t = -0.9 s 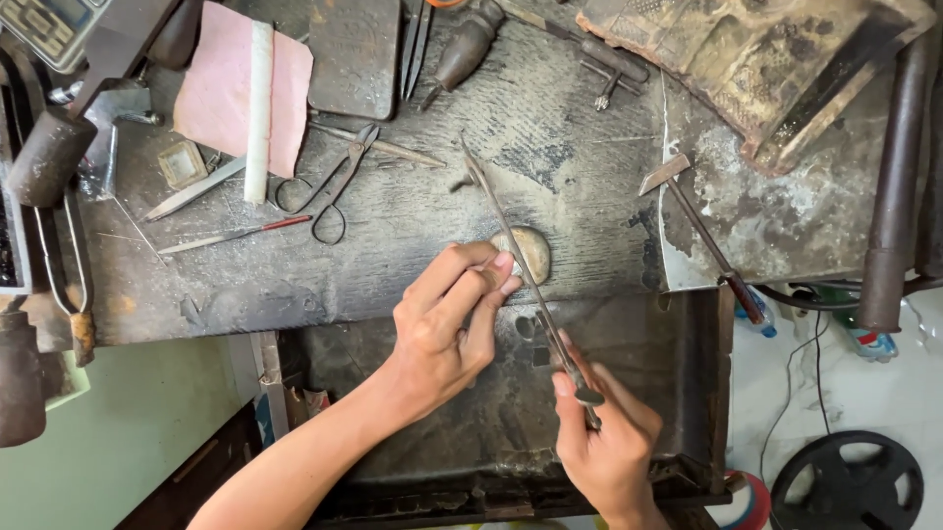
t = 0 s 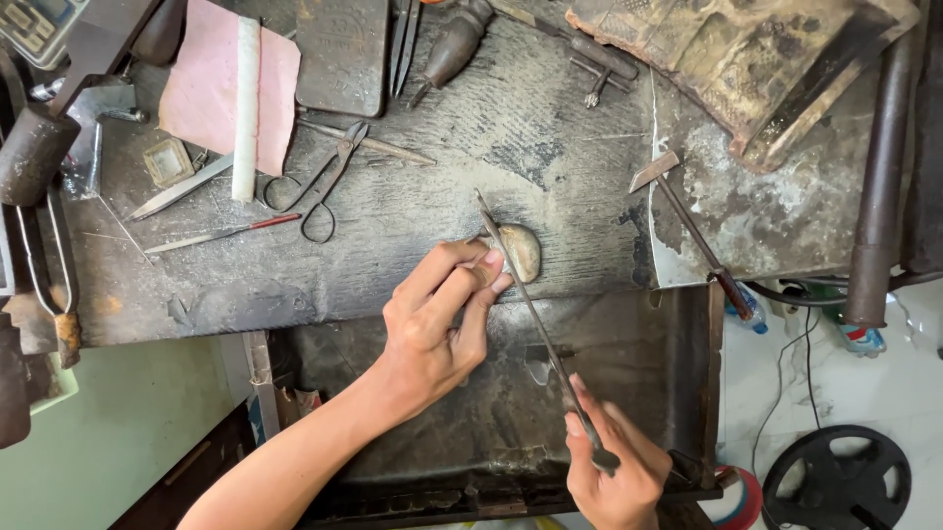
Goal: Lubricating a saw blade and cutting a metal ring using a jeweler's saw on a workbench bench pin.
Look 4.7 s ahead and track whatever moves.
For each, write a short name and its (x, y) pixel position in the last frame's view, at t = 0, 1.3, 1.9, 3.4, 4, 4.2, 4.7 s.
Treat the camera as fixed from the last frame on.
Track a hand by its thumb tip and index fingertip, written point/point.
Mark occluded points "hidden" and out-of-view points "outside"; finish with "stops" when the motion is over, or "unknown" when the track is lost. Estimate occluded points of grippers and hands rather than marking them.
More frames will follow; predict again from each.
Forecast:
jeweler's saw: (548, 339) (526, 293) (548, 332) (526, 293) (548, 323) (540, 312) (535, 295)
right hand: (572, 420)/(577, 391) (550, 380)/(557, 346) (571, 419)/(574, 383) (554, 384)/(556, 346) (576, 412)/(575, 385) (569, 404)/(572, 368) (563, 394)/(564, 369)

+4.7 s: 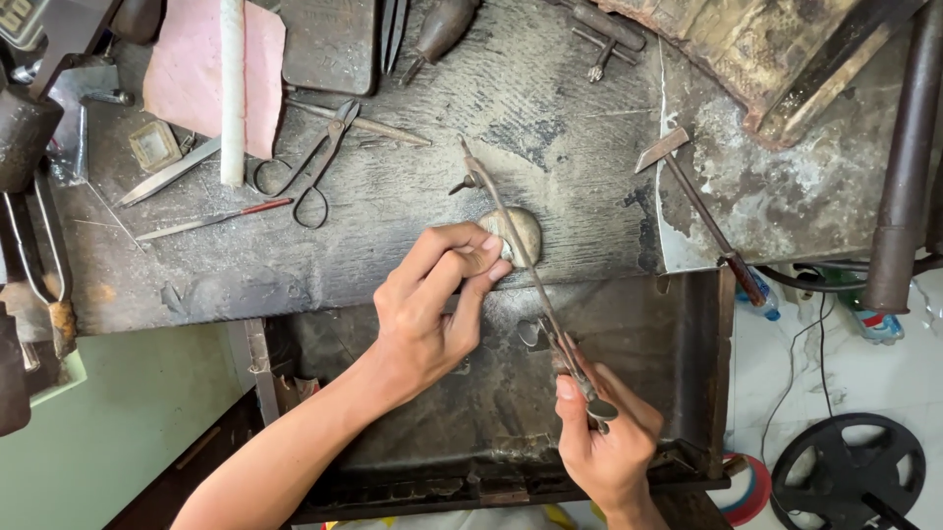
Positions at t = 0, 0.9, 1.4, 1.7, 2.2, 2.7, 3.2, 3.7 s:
jeweler's saw: (536, 283) (537, 292) (534, 284) (530, 275) (561, 312) (555, 292) (560, 309) (588, 291)
right hand: (565, 384)/(566, 359) (561, 392)/(559, 370) (555, 387)/(558, 365) (554, 382)/(553, 360) (576, 401)/(569, 372) (563, 393)/(559, 359) (574, 407)/(567, 379) (590, 399)/(588, 370)

